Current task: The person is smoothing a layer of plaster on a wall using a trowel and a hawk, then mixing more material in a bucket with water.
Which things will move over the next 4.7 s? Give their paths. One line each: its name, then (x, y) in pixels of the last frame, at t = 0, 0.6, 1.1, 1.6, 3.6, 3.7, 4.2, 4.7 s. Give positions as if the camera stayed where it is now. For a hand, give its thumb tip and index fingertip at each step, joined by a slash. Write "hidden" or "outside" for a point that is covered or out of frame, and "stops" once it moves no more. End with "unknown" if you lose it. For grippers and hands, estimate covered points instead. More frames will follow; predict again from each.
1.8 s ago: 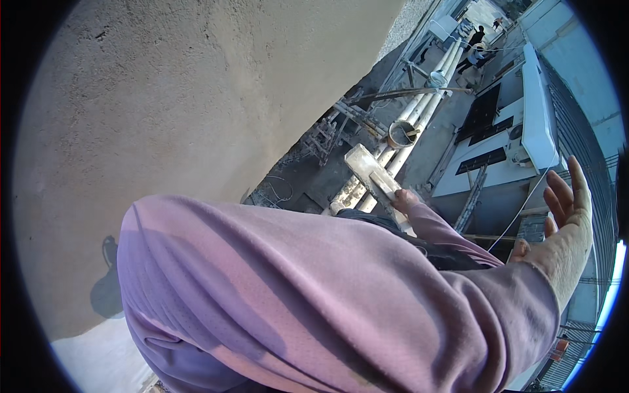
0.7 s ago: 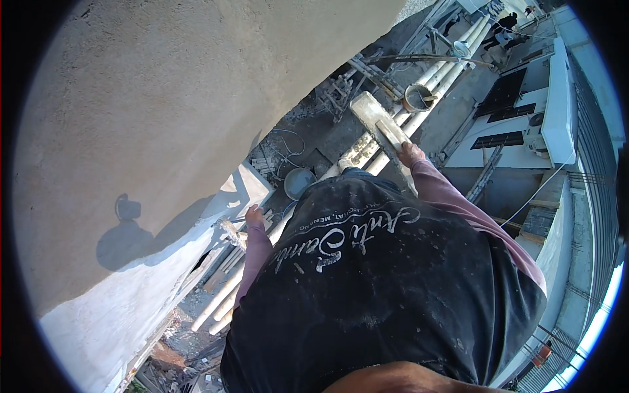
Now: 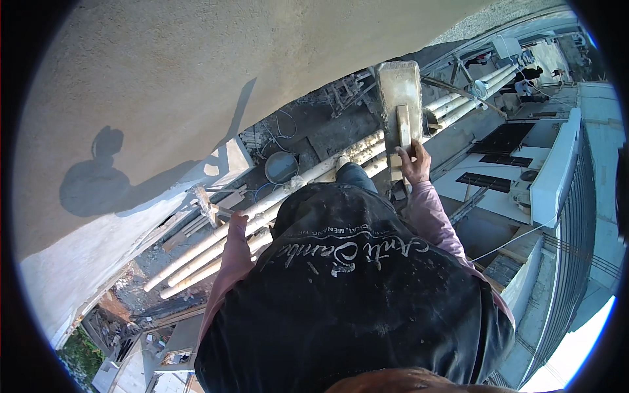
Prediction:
wooden plastering float: (402, 116) outside (413, 13) (396, 5) (341, 23) (338, 39) (334, 38) (344, 37)
left hand: (250, 211)/(246, 205) (310, 176)/(299, 172) (330, 137)/(323, 129) (339, 115)/(341, 107) (339, 121)/(338, 116) (339, 121)/(338, 116) (340, 125)/(339, 121) (335, 128)/(336, 124)
right hand: (401, 149)/(411, 142) (404, 35)/(401, 28) (398, 57)/(396, 47) (417, 18)/(408, 14) (367, 45)/(373, 39) (366, 58)/(371, 52) (357, 55)/(363, 49) (355, 54)/(360, 49)

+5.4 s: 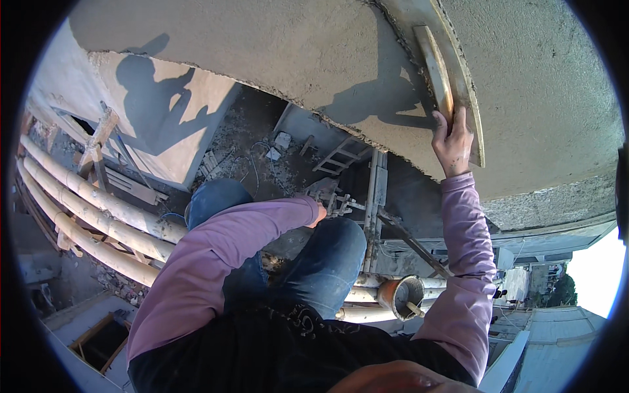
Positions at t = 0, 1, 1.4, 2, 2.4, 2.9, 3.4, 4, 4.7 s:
wooden plastering float: (440, 67) (344, 165) (316, 192) (305, 188) (309, 181) (299, 170) (307, 180) (312, 194) (338, 208)
left hand: (309, 222)/(313, 216) (316, 221)/(313, 218) (311, 162)/(316, 160) (319, 183)/(313, 180) (316, 194)/(305, 188) (309, 182)/(300, 178) (311, 184)/(304, 186) (309, 195)/(307, 192) (339, 209)/(335, 209)
right hand: (437, 113)/(449, 111) (349, 183)/(357, 173) (303, 197)/(306, 186) (285, 201)/(282, 190) (277, 198)/(275, 188) (293, 242)/(290, 236) (365, 265)/(369, 264) (412, 303)/(417, 298) (405, 330)/(408, 329)

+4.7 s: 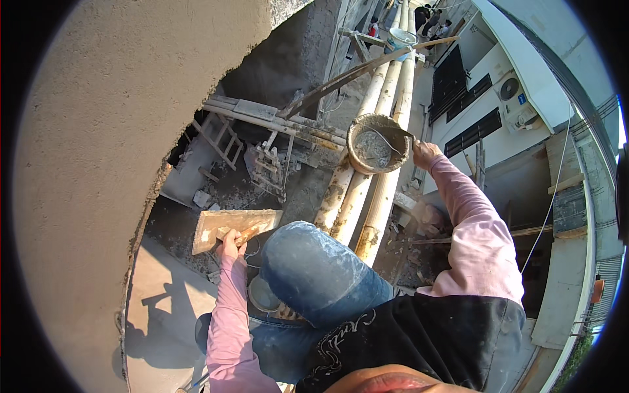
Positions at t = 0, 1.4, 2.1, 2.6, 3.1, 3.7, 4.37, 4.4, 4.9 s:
wooden plastering float: (234, 229) (229, 221) (224, 219) (224, 218) (221, 218) (262, 225) (266, 247) stops
metal trowel with wooden handle: (402, 139) (310, 189) (262, 186) (299, 183) (309, 182) (287, 199) (281, 189) (282, 184) (285, 172)
left hand: (234, 229)/(235, 231) (231, 224)/(231, 223) (214, 220)/(218, 220) (207, 217)/(208, 215) (203, 219)/(202, 214) (247, 240)/(247, 222) (250, 264)/(257, 254) stops
right hand: (417, 155)/(418, 148) (316, 207)/(317, 202) (290, 182)/(286, 173) (318, 182)/(315, 176) (332, 178)/(332, 171) (312, 208)/(307, 197) (300, 199)/(298, 194) (300, 195)/(299, 190) (296, 190)/(299, 188)

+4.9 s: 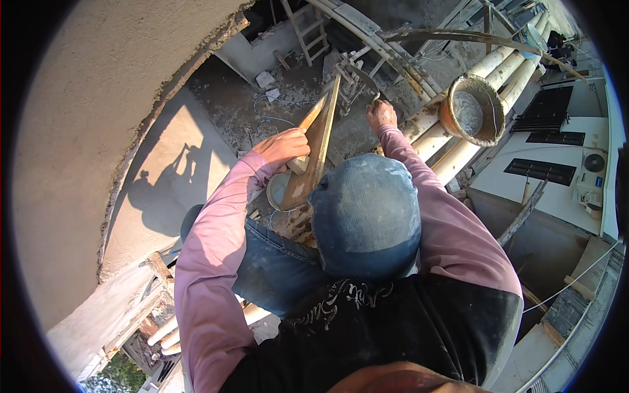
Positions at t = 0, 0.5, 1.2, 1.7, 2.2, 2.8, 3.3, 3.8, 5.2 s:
wooden plastering float: (314, 142) (260, 146) (203, 287) (237, 291) hidden hidden hidden hidden hidden
brown mortar bucket: (472, 111) (472, 111) (472, 111) (472, 111) (472, 111) (462, 103) (438, 135) (401, 156) (416, 136)
metal trowel with wooden handle: (368, 84) (370, 106) hidden hidden (456, 92) (474, 74) (493, 88) (442, 98) (468, 129)
left hand: (285, 156)/(302, 151) (233, 157)/(249, 147) (198, 268)/(191, 264) (222, 273)/(213, 275) (200, 220)/(188, 212) (259, 109)/(257, 91) (292, 129)/(295, 113) (364, 120)/(368, 124) (394, 135)/(383, 116)
right hand: (369, 107)/(374, 107) (365, 116)/(368, 125) (346, 123)/(352, 124) (356, 128)/(362, 126) (438, 122)/(445, 123) (468, 75)/(464, 81) (486, 89)/(479, 97) (446, 108)/(443, 121) (473, 153)/(479, 157)

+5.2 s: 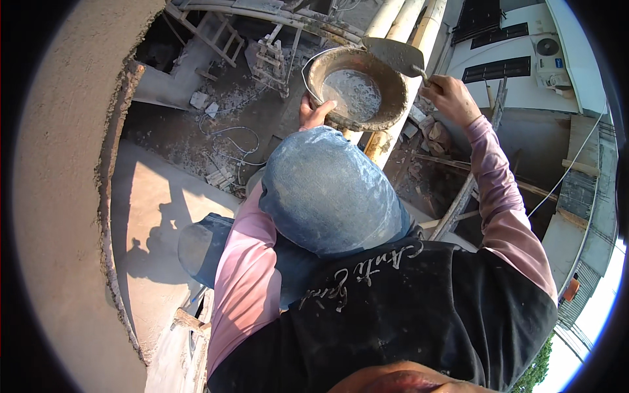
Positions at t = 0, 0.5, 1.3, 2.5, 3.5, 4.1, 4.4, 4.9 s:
brown mortar bucket: (357, 89) (363, 93) (339, 95) (177, 222) (211, 155) (227, 124) (256, 90) (266, 99)
metal trowel with wooden handle: (405, 62) (373, 95) (368, 99) (209, 166) (221, 143) (236, 107) (259, 82) (266, 71)
left hand: (333, 99)/(316, 85) (336, 91)/(330, 70) (306, 87)/(299, 67) (166, 186)/(169, 191) (182, 141)/(182, 156) (187, 133)/(193, 140) (214, 107)/(226, 114) (213, 118)/(226, 127)
right hand: (419, 83)/(428, 85) (396, 103)/(399, 100) (379, 118)/(381, 115) (214, 160)/(216, 152) (407, 35)/(410, 37) outside outside outside

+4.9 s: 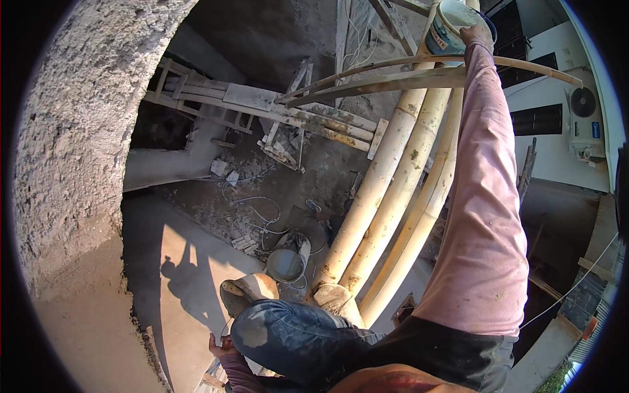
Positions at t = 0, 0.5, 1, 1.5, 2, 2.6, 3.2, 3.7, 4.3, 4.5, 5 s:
brown mortar bucket: (248, 293) (238, 312) (240, 291) (294, 257) (414, 233) (406, 205) (400, 204) stops
metal trowel with wooden handle: (238, 288) (240, 284) (243, 280) (332, 256) (442, 235) (440, 211) (435, 209) (426, 198) (432, 197) (416, 187) (433, 219)
clear plastic cup: hidden (455, 27) (491, 10) (526, 135) (501, 249) (488, 259) (474, 265) (489, 271) (481, 258) (474, 249) (483, 237)
left hand: (209, 330)/(220, 338) (207, 344)/(221, 350) (207, 310)/(215, 322) (283, 225)/(274, 245) (410, 178)/(413, 193) (434, 192)/(431, 183) (454, 204)/(446, 199) (459, 224)/(466, 211) (460, 197)/(461, 191) (415, 189)/(418, 180) (451, 204)/(453, 174)
right hand: (460, 25)/(470, 28) (460, 25)/(466, 25) (502, 7)/(500, 2) (559, 138)/(557, 137) (519, 257)/(514, 256) (504, 268)/(501, 269) (489, 257)/(489, 262) (510, 275)/(508, 278) (500, 252)/(501, 255) (500, 250)/(497, 253) (511, 239)/(510, 241)

